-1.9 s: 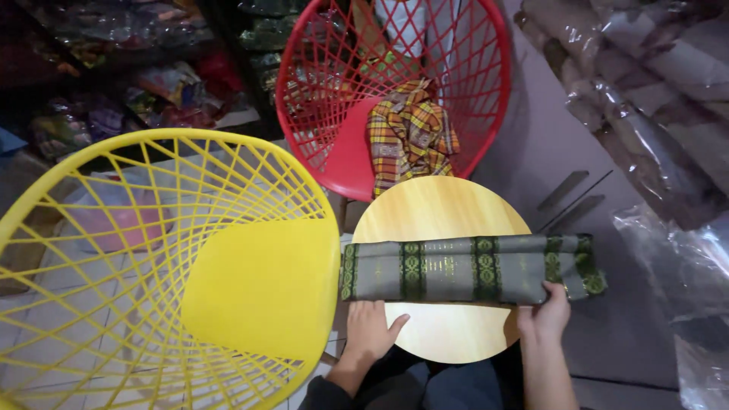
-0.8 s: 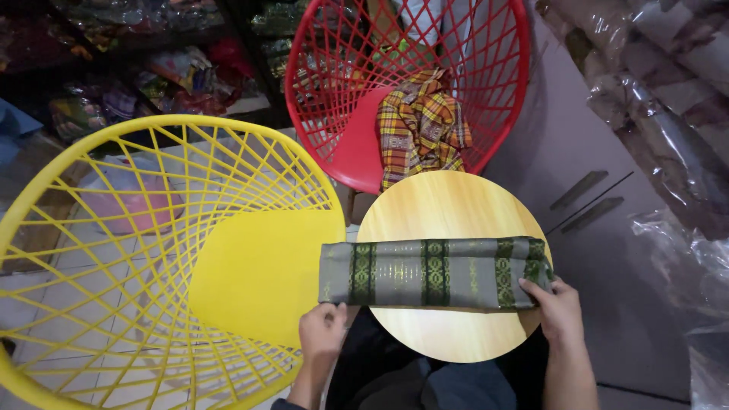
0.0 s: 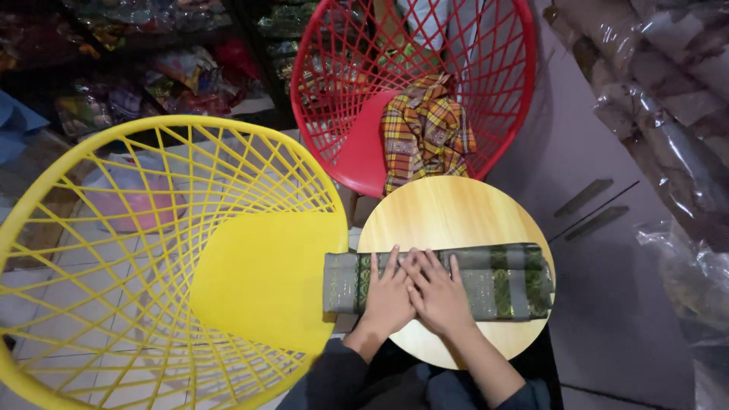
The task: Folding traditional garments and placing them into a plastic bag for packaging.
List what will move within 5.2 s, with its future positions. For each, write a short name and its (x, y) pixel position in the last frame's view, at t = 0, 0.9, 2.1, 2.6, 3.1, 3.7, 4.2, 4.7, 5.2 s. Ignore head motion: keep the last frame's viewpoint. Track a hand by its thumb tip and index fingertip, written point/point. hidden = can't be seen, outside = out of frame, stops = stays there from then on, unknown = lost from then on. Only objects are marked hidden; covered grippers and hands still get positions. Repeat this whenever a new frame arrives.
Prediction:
grey-green patterned woven cloth: (440, 282) (441, 287) (453, 264) (460, 273) (458, 278) (449, 277) (435, 284) (458, 275) (463, 261)
left hand: (420, 291)/(420, 254) (369, 272)/(353, 236) (406, 262)/(405, 237) (424, 264)/(422, 233) (399, 267)/(383, 235) (372, 300)/(367, 274) (380, 336)/(388, 304) (443, 278)/(438, 249) (467, 228)/(446, 218)
right hand: (409, 289)/(405, 260) (510, 278)/(509, 248) (480, 266)/(494, 244) (438, 271)/(438, 239) (487, 285)/(504, 251) (487, 251)/(506, 218) (432, 336)/(434, 280) (432, 328)/(437, 304) (455, 303)/(457, 293)

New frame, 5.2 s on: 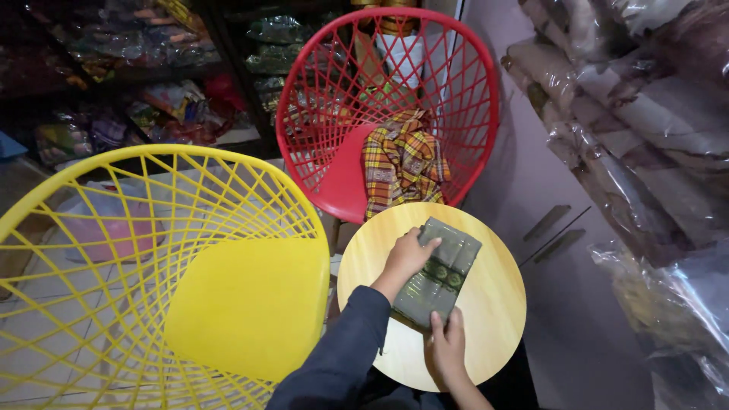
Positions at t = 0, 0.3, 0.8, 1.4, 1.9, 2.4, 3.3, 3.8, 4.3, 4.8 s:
grey-green patterned woven cloth: (439, 274) (436, 279) (439, 285) (440, 280) (437, 284) (436, 284) (436, 280) (438, 281) (435, 278) (480, 269)
left hand: (441, 242)/(422, 234) (422, 245)/(398, 228) (446, 259)/(453, 237) (421, 261)/(412, 234) (425, 284)/(421, 251) (430, 308)/(423, 256) (427, 284)/(430, 247) (427, 273)/(427, 241) (425, 268)/(425, 239) (482, 268)/(472, 237)
right hand: (432, 315)/(435, 306) (464, 310)/(468, 283) (405, 297)/(444, 265) (432, 311)/(440, 269) (436, 294)/(449, 263) (436, 295)/(448, 262) (436, 285)/(452, 255) (437, 284)/(452, 254) (436, 283)/(441, 255) (480, 286)/(492, 258)

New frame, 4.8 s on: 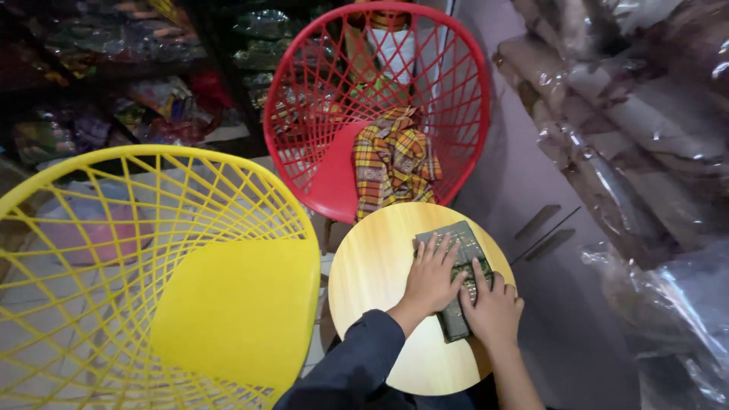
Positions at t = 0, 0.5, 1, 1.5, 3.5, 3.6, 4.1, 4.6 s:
grey-green patterned woven cloth: (461, 277) (473, 273) (467, 273) (406, 273) stops
cream floral garment: hidden hidden hidden hidden hidden hidden (252, 295) (180, 271)
left hand: (464, 275)/(455, 243) (471, 268)/(470, 237) (468, 271)/(466, 238) (363, 268)/(348, 241) (297, 308)/(289, 302) (295, 298)/(291, 294) (214, 272)/(212, 273) (16, 188)/(5, 191)
right hand: (462, 292)/(475, 264) (473, 289)/(477, 264) (474, 291)/(478, 263) (407, 298)/(413, 266) (322, 365)/(319, 335) (302, 375)/(304, 330) (287, 329)/(291, 285) (209, 248)/(211, 239)

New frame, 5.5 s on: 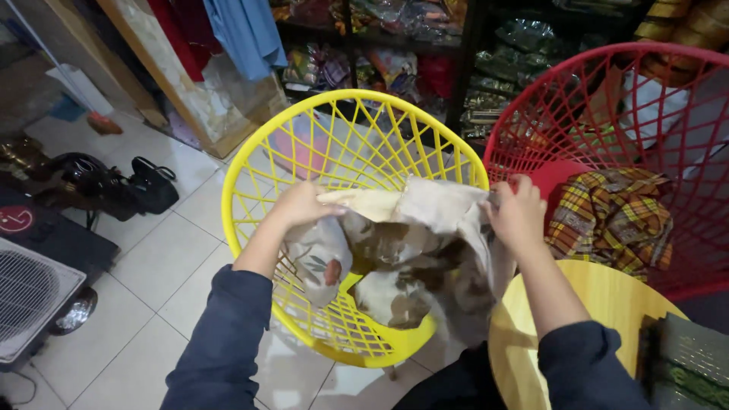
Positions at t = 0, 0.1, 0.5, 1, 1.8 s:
cream floral garment: (393, 245) (385, 244) (377, 246) (396, 241) (502, 240)
left hand: (344, 213)/(331, 204) (352, 215)/(344, 202) (364, 201)/(362, 190) (283, 156)/(283, 154) (531, 69)/(508, 12)
right hand: (476, 207)/(490, 188) (437, 225)/(458, 192) (384, 282)/(407, 235) (450, 225)/(434, 216) (700, 377)/(679, 310)

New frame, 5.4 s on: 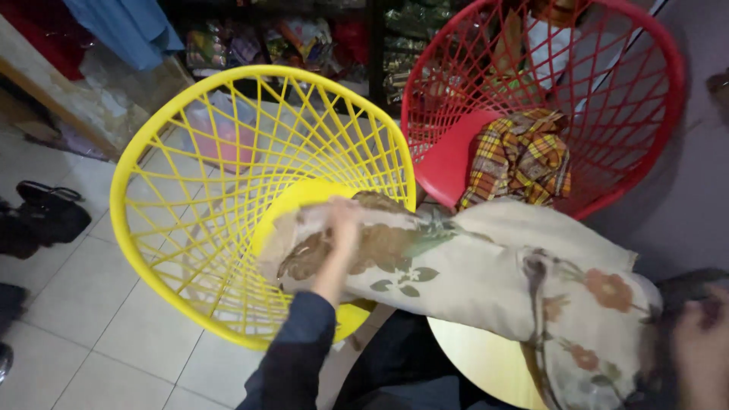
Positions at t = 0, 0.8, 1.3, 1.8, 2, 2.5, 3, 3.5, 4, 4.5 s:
cream floral garment: (467, 271) (464, 271) (456, 270) (459, 260) (454, 264) (447, 258) (451, 262) (452, 263) (436, 269) (445, 268)
left hand: (355, 209)/(350, 201) (513, 338)/(512, 311) (538, 380)/(538, 367) (421, 230)/(461, 227) (373, 221)/(422, 227) (405, 236)/(383, 204) (495, 307)/(502, 265) (500, 341)/(513, 297) (519, 335)/(520, 291) (524, 348)/(532, 295)
right hand: (661, 312)/(673, 296) (563, 302)/(587, 278) (609, 302)/(604, 283) (598, 310)/(635, 279) (586, 315)/(613, 293) (588, 318)/(617, 284) (527, 298)/(534, 272) (530, 311)/(540, 287) (572, 213)/(586, 219) (576, 207)/(583, 206)

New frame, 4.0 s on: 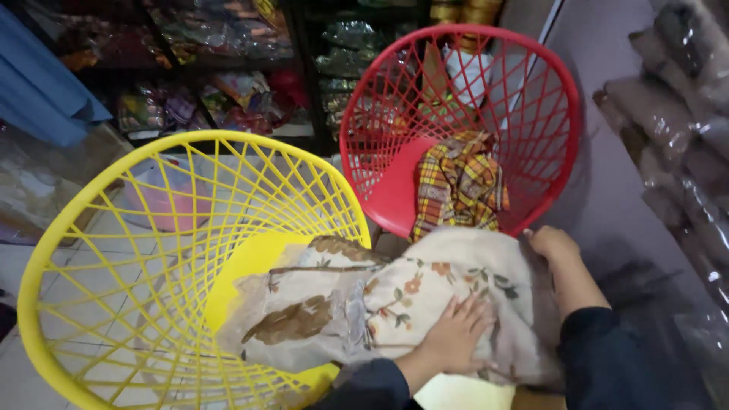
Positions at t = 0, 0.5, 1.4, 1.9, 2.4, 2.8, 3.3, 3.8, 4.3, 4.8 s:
cream floral garment: (404, 307) (413, 304) (432, 306) (439, 308) (458, 295) (449, 311) (430, 314) (417, 307) (425, 307) (421, 316)
left hand: (492, 365)/(485, 318) (498, 379)/(496, 321) (371, 234)/(369, 225) (328, 234)/(329, 232) (267, 239)/(263, 232) (282, 263)/(282, 254) (475, 302)/(466, 287) (467, 317)/(460, 295) (355, 249)/(390, 237) (336, 292)/(345, 286)
right hand: (521, 231)/(536, 234) (525, 224)/(531, 222) (554, 316)/(566, 303) (630, 285)/(632, 289) (658, 272)/(682, 270) (624, 343)/(620, 336) (565, 321)/(601, 308) (479, 260)/(485, 256) (459, 364)/(457, 342) (456, 393)/(450, 344)

